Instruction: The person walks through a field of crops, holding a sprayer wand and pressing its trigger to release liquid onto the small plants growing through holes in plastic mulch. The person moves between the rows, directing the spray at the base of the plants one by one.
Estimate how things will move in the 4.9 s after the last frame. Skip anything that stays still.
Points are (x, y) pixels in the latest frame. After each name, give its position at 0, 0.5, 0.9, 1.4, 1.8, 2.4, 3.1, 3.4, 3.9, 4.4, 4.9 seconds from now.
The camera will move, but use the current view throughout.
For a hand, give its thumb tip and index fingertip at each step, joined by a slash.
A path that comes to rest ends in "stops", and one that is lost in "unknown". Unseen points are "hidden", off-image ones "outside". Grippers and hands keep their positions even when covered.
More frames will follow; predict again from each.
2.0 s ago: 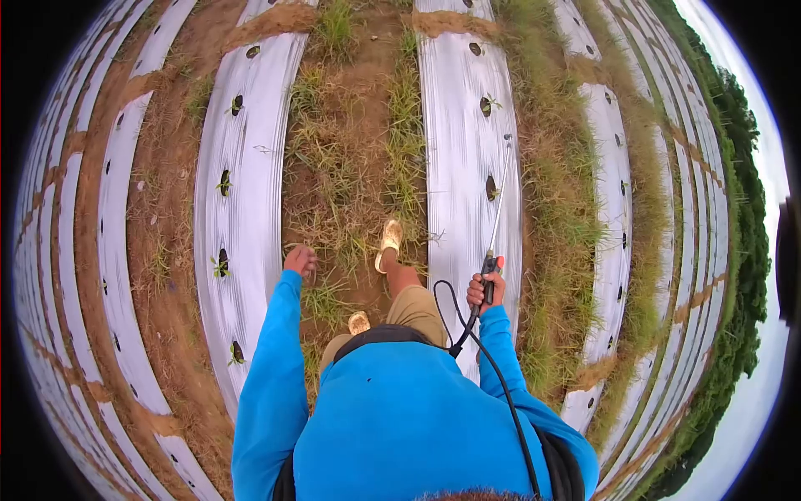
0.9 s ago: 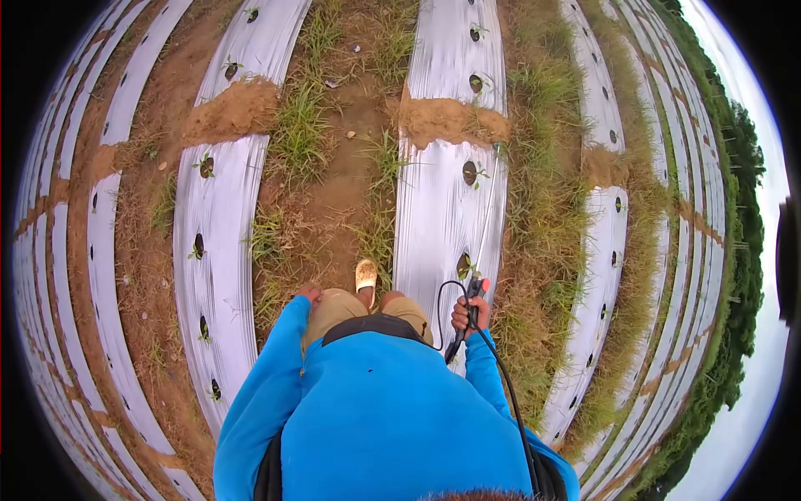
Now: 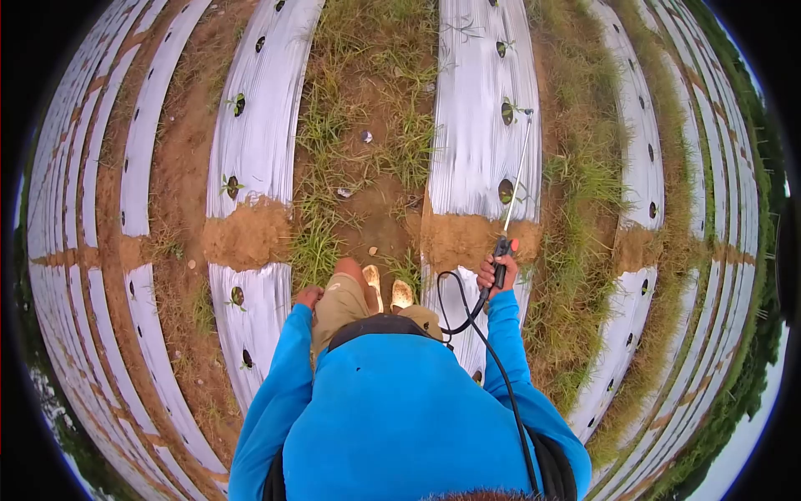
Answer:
sprayer wand with black handle and metal lance: (503, 244) (473, 69) outside outside outside outside outside outside outside hidden hidden
left hand: (322, 290)/(322, 295) (308, 162)/(310, 165) (306, 41)/(309, 45) (322, 3)/(322, 7) outside outside outside outside outside outside outside
right hand: (500, 258)/(492, 262) (474, 81)/(466, 84) (459, 1)/(454, 4) outside outside outside outside outside outside unknown

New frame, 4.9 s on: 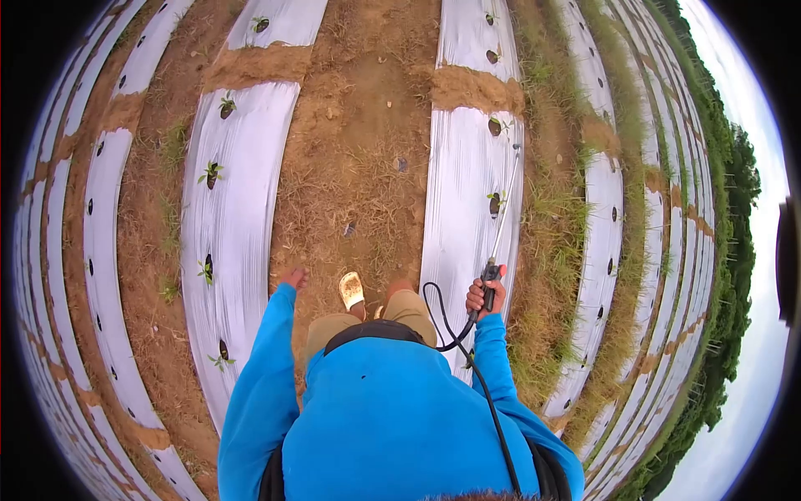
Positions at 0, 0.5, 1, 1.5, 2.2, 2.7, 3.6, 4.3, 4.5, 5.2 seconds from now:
sprayer wand with black handle and metal lance: (491, 269) (486, 104) (484, 8) outside outside outside outside outside outside outside
left hand: (303, 268)/(306, 274) (309, 163)/(312, 168) (329, 47)/(330, 52) outside outside outside outside outside outside outside
right hand: (488, 282)/(482, 286) (486, 109)/(481, 112) (484, 12)/(479, 13) outside outside outside outside outside outside outside

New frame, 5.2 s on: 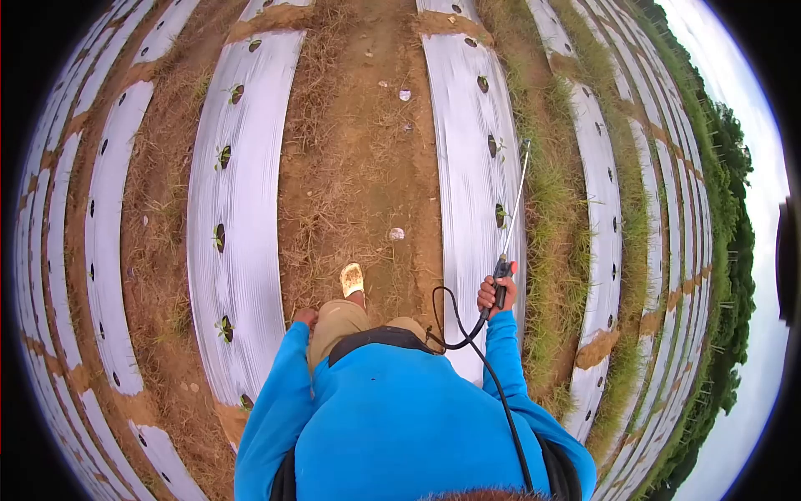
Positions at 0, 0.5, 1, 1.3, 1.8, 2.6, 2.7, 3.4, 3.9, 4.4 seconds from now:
sprayer wand with black handle and metal lance: (502, 267) (479, 110) (470, 17) outside outside outside outside outside outside outside
left hand: (312, 307)/(315, 309) (298, 166)/(301, 170) (313, 71)/(312, 80) (332, 29)/(333, 29) outside outside outside outside outside outside
right hand: (501, 280)/(493, 283) (479, 120)/(473, 122) (470, 21)/(466, 22) outside outside outside outside outside outside outside

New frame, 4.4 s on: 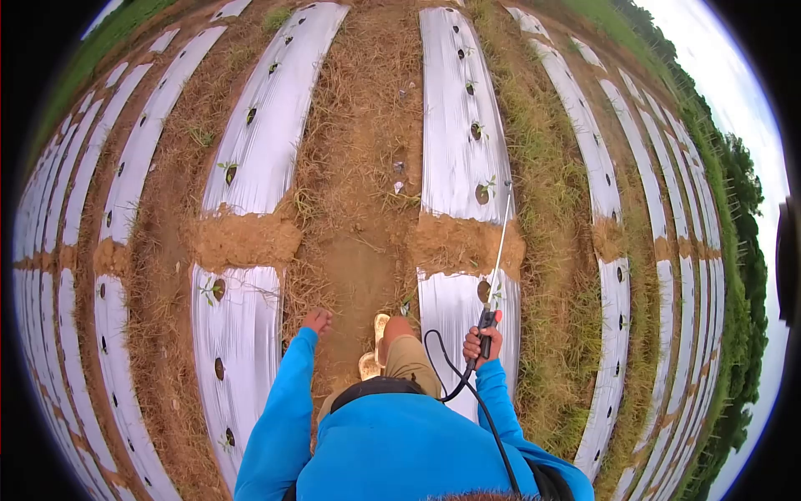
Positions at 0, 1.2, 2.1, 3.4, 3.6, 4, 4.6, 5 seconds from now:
sprayer wand with black handle and metal lance: (487, 317) (439, 27) outside outside outside outside outside outside
left hand: (325, 312)/(329, 318) (326, 81)/(327, 85) (357, 19)/(358, 19) outside outside outside outside outside
right hand: (485, 331)/(479, 334) (439, 31)/(434, 32) outside outside outside outside outside outside

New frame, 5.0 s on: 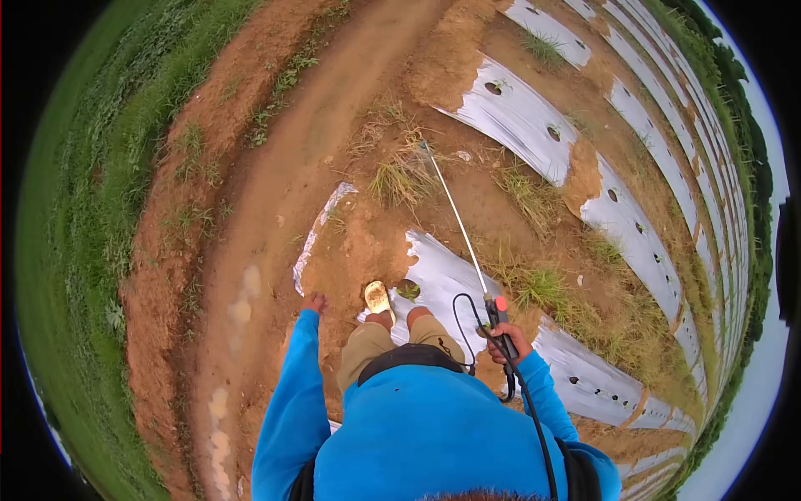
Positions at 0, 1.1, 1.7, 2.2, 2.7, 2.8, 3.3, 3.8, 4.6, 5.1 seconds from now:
sprayer wand with black handle and metal lance: (491, 306) (552, 91) (602, 71) (638, 106) (653, 121) (655, 124) (676, 161) (695, 187) (712, 234) (720, 253)
left hand: (324, 295)/(327, 299) (402, 76)/(402, 83) (488, 0)/(487, 3) (562, 24)/(560, 27) (590, 29)/(587, 29) (599, 34)/(596, 35) (622, 78)/(620, 78) (674, 139)/(671, 138) (686, 175)/(685, 175) (708, 216)/(707, 215)
right hand: (496, 331)/(497, 335) (547, 96)/(546, 101) (599, 69)/(595, 68) (634, 102)/(630, 101) (650, 115)/(647, 114) (651, 117)/(649, 116) (674, 156)/(672, 154) (694, 181)/(692, 179) (711, 231)/(711, 229) (720, 250)/(719, 249)

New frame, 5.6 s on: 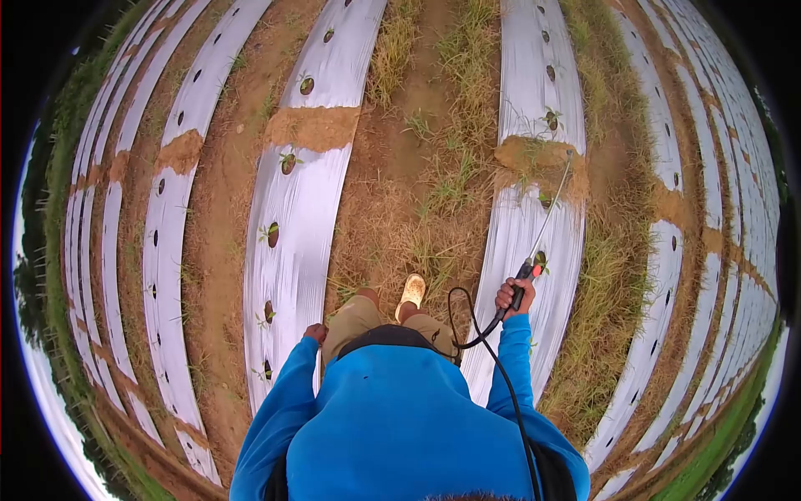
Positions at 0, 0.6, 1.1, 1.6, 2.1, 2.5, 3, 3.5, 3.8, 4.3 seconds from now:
sprayer wand with black handle and metal lance: (527, 268) (531, 119) (525, 26) outside outside outside outside outside outside outside
left hand: (326, 324)/(328, 328) (363, 163)/(362, 170) (373, 49)/(374, 54) (381, 6)/(382, 11) outside outside outside outside outside outside
right hand: (518, 280)/(514, 286) (530, 127)/(524, 130) (524, 29)/(519, 31) outside outside outside outside outside outside outside

